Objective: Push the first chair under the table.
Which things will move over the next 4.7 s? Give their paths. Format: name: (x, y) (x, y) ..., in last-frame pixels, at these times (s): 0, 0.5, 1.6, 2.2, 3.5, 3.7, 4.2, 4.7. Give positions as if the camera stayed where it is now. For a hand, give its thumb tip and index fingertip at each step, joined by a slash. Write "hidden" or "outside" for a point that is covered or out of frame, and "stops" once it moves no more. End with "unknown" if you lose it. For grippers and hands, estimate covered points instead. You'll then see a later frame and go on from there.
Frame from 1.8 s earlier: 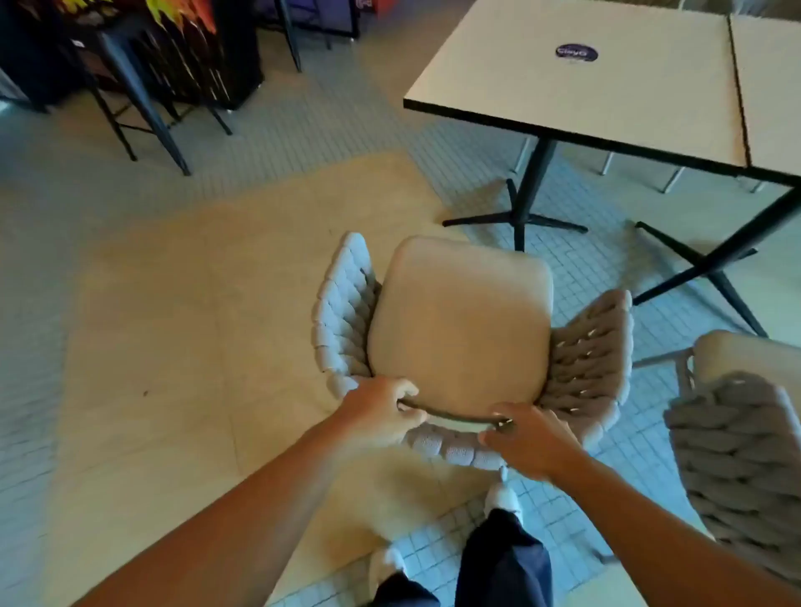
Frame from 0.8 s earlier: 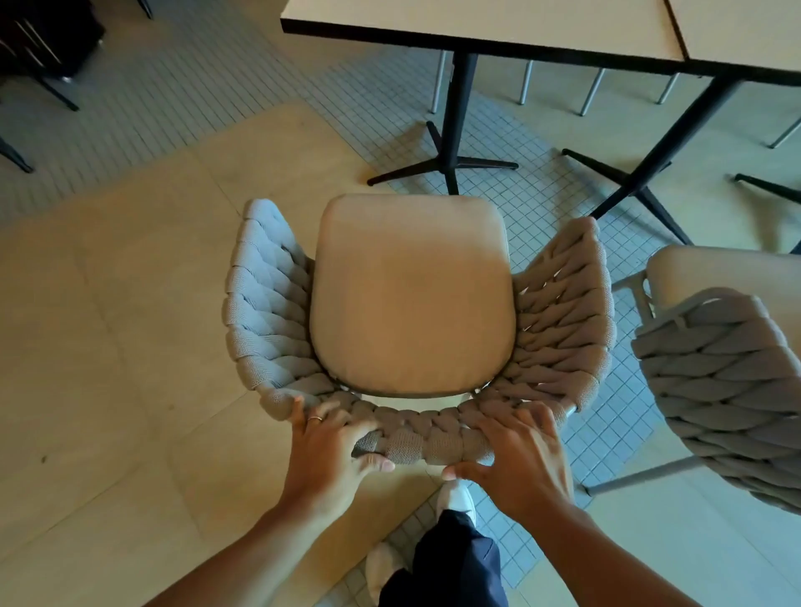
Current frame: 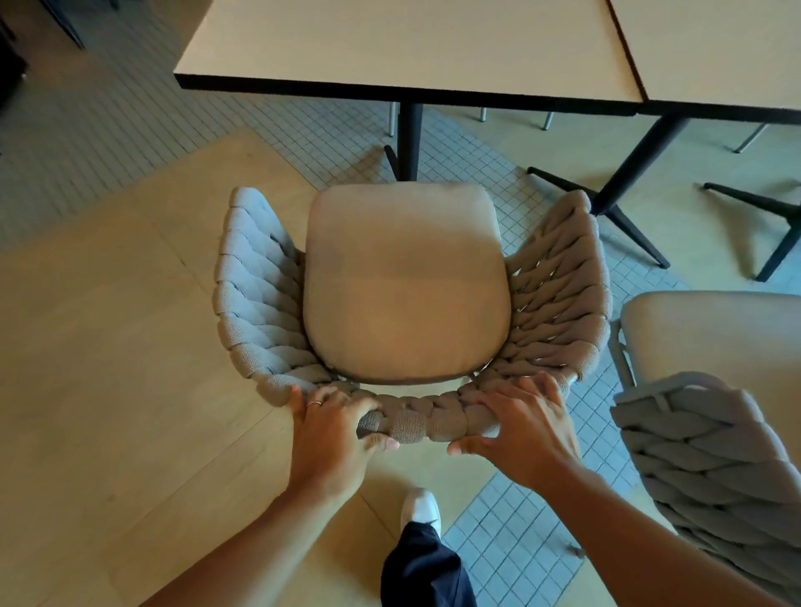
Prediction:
grey woven-back chair: (408, 303) (410, 252) (406, 228) (399, 222) stops
grey woven-back chair: (720, 419) (720, 419) (720, 419) (720, 419) (751, 422) (739, 420) (737, 429) (729, 408)
left hand: (400, 435)/(382, 400) (410, 322)/(396, 294) (405, 296)/(399, 280) (545, 549)/(543, 536) outside outside outside outside
right hand: (443, 446)/(466, 397) (450, 322)/(472, 303) (487, 298)/(487, 278) (664, 579)/(654, 539) outside outside outside outside

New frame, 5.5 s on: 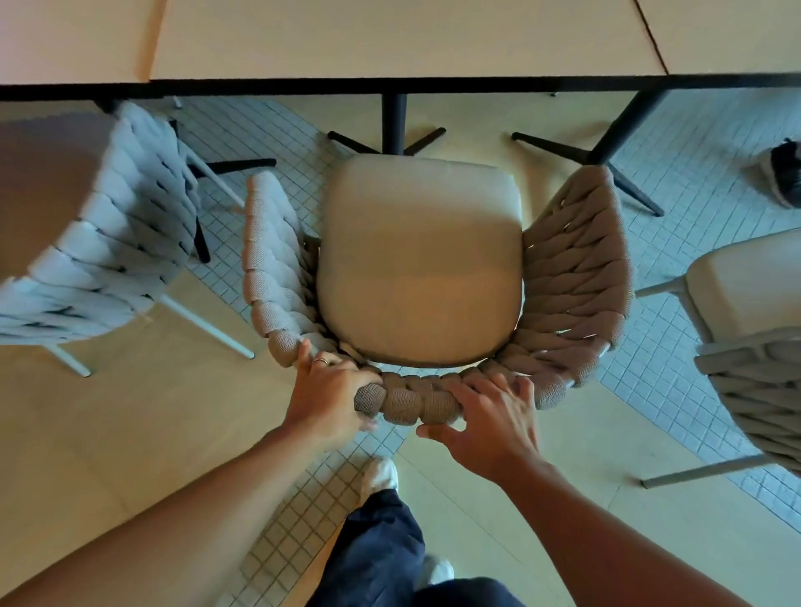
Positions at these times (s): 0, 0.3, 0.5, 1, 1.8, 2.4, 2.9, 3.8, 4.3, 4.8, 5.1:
grey woven-back chair: (423, 275) (441, 256) (446, 245) (450, 235) (459, 235) (465, 236) (446, 229) (425, 224) (416, 221) (411, 217) (410, 212)
left hand: (385, 420)/(385, 373) (415, 372)/(411, 328) (447, 350)/(437, 308) (478, 331)/(464, 294) (384, 254)/(350, 260) (385, 253)/(356, 252) (379, 237)/(351, 233) (318, 217)/(284, 218) (442, 287)/(415, 256) (425, 270)/(411, 242) (421, 267)/(408, 241)
right hand: (418, 425)/(443, 388) (446, 375)/(464, 341) (475, 352)/(486, 316) (509, 332)/(512, 297) (445, 320)/(428, 297) (468, 319)/(441, 289) (463, 305)/(436, 280) (386, 280)/(373, 259) (475, 277)/(494, 255) (472, 253)/(485, 242) (470, 253)/(484, 238)

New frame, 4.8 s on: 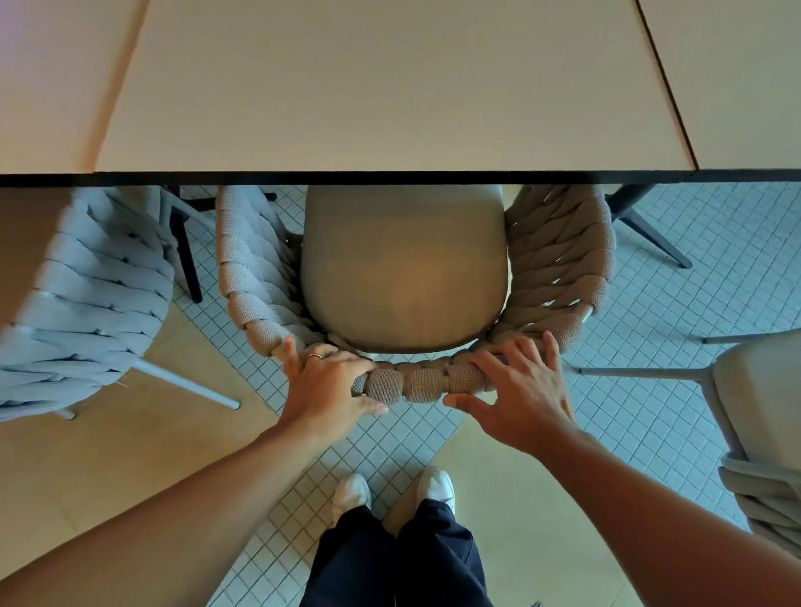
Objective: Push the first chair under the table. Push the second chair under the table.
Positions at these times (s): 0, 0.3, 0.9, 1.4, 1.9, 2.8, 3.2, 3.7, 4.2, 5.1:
grey woven-back chair: (407, 273) (405, 270) (504, 269) stops
grey woven-back chair: (763, 426) (763, 426) (763, 426) (763, 426) (763, 426) outside outside (795, 437) (783, 387) (770, 302)
left hand: (392, 402)/(380, 359) (387, 399)/(376, 359) (432, 432)/(423, 405) outside/(648, 594) outside outside outside outside outside outside
right hand: (445, 393)/(467, 363) (442, 393)/(466, 358) (515, 459)/(520, 420) outside outside outside outside outside outside outside

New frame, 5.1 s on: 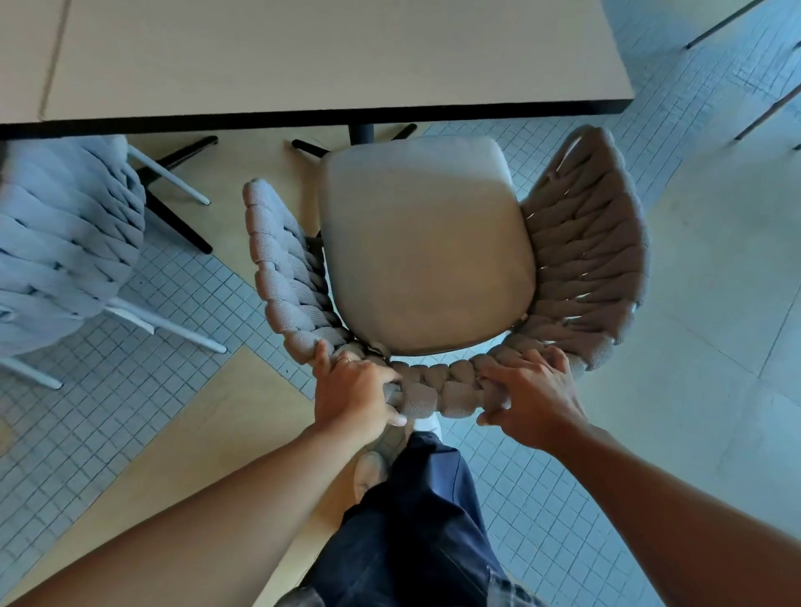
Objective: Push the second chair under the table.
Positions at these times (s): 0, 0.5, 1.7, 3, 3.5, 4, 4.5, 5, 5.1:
grey woven-back chair: (432, 260) (441, 250) (446, 252) (396, 243) (392, 245) (397, 248) (393, 230) (387, 225) (380, 226)
left hand: (408, 411)/(400, 364) (431, 405)/(416, 362) (334, 312)/(312, 310) (240, 278)/(215, 277) (324, 322)/(313, 302) (385, 392)/(369, 354) (369, 350)/(357, 316) (380, 335)/(366, 320) (385, 324)/(374, 312)
right hand: (473, 418)/(476, 370) (488, 418)/(483, 368) (403, 391)/(392, 360) (280, 377)/(292, 351) (381, 392)/(395, 338) (437, 390)/(449, 352) (418, 346)/(434, 313) (443, 328)/(445, 310) (464, 325)/(459, 306)

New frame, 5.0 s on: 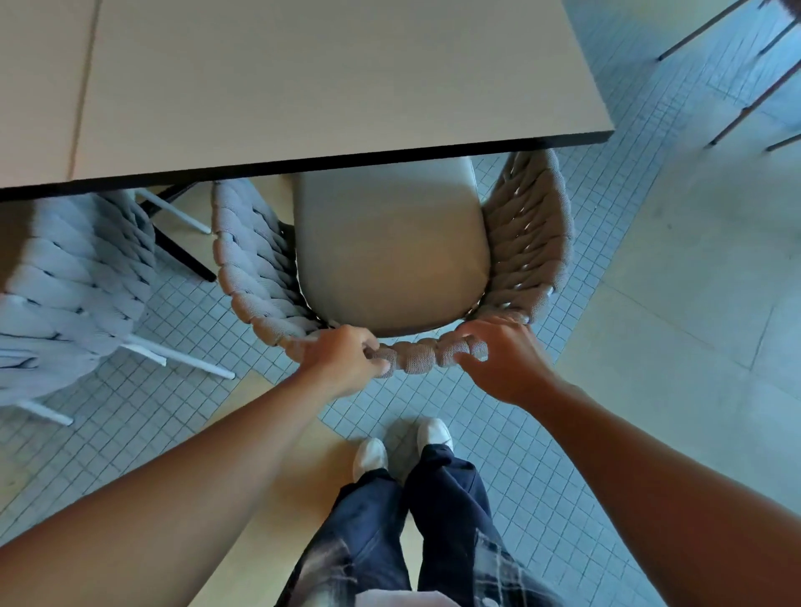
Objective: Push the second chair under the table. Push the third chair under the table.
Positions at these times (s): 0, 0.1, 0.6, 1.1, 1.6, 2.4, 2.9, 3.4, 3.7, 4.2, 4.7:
left hand: (399, 363)/(384, 348) (403, 352)/(392, 341) (525, 310)/(516, 300) (703, 209)/(688, 203) (704, 46)/(687, 49) outside outside outside outside outside outside
right hand: (456, 353)/(457, 335) (477, 350)/(470, 332) (636, 326)/(636, 302) outside (788, 55)/(778, 37) outside outside outside outside outside outside

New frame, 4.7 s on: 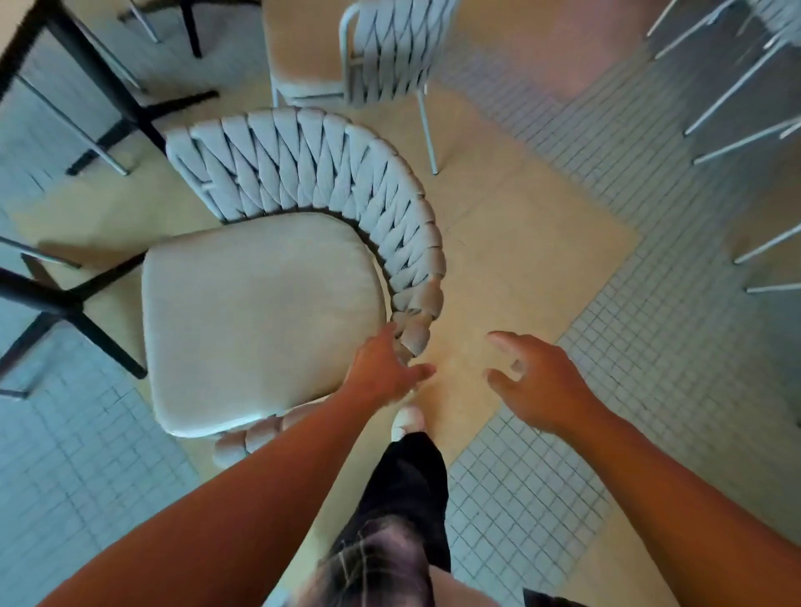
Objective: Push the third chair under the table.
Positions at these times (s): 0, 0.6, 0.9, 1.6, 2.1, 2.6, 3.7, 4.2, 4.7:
grey woven-back chair: (278, 300) (284, 293) (287, 287) (282, 287) (234, 265) (199, 243) (146, 190) stops
left hand: (436, 364)/(397, 326) (449, 315)/(410, 307) (441, 296)/(407, 306) (418, 300)/(389, 304) (331, 296)/(301, 301) (271, 275)/(242, 281) (218, 157)/(194, 175) (157, 193)/(117, 227) (155, 208)/(157, 236)
right hand: (485, 368)/(485, 332) (460, 256)/(435, 232) (448, 249)/(417, 231) (429, 263)/(400, 245) (352, 279)/(344, 255) (303, 260)/(301, 243) (244, 145)/(234, 146) (234, 176)/(206, 180) (223, 177)/(189, 187)

